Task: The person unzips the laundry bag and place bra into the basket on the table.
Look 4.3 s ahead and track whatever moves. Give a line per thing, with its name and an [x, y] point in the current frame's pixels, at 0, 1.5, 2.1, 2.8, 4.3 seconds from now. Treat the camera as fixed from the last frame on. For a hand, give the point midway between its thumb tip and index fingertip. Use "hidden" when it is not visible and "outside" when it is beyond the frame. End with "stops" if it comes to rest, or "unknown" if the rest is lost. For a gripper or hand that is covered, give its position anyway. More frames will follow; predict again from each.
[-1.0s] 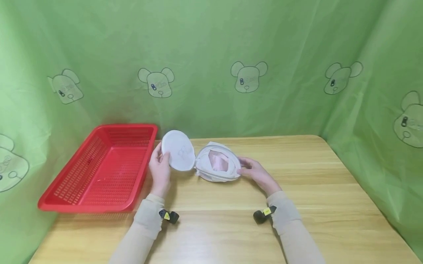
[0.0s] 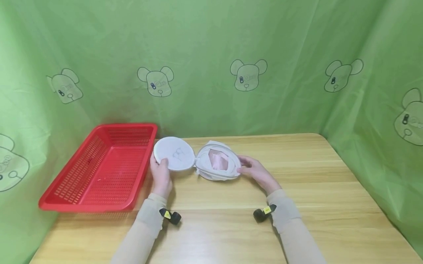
left hand: [171, 153] [173, 165] [174, 168] [177, 174] [196, 177]

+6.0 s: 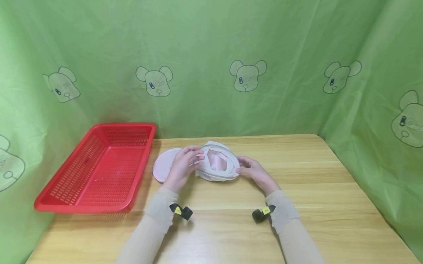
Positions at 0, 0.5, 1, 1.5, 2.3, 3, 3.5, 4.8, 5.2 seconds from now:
left hand: [210, 149] [215, 145] [221, 144] [226, 148] [228, 156] [228, 159] stops

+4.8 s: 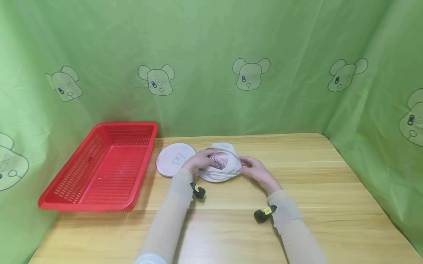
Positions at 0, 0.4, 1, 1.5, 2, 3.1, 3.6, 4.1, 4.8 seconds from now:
pink satin bra: [221, 160] [220, 160] [220, 160] [219, 158] [216, 156] [212, 151] [209, 148] stops
left hand: [229, 159] [228, 160] [229, 161] [228, 161] [224, 157] [214, 147] [211, 143] [210, 141] [210, 139]

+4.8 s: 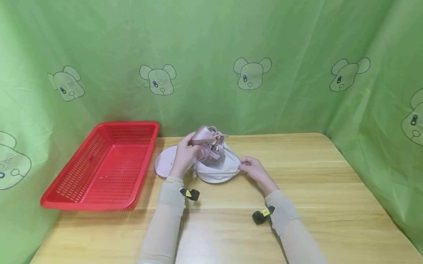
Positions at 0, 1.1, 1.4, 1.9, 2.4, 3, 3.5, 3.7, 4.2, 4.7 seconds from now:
pink satin bra: [209, 144] [205, 139] [203, 137] [200, 133] [196, 128] [191, 123] [183, 121] [180, 120] [171, 118] [164, 117]
left hand: [211, 139] [206, 135] [204, 134] [201, 130] [198, 124] [192, 120] [185, 117] [182, 117] [171, 115] [164, 114]

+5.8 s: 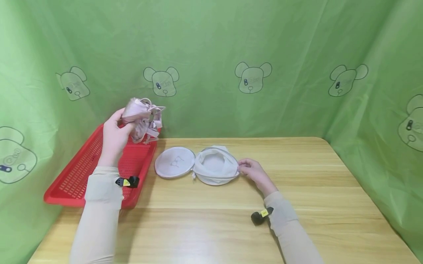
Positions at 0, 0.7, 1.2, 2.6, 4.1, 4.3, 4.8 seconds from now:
pink satin bra: [143, 120] [131, 121] [127, 125] [128, 136] [130, 147] stops
left hand: [146, 115] [135, 117] [132, 121] [132, 133] [136, 143] [137, 145] [138, 147]

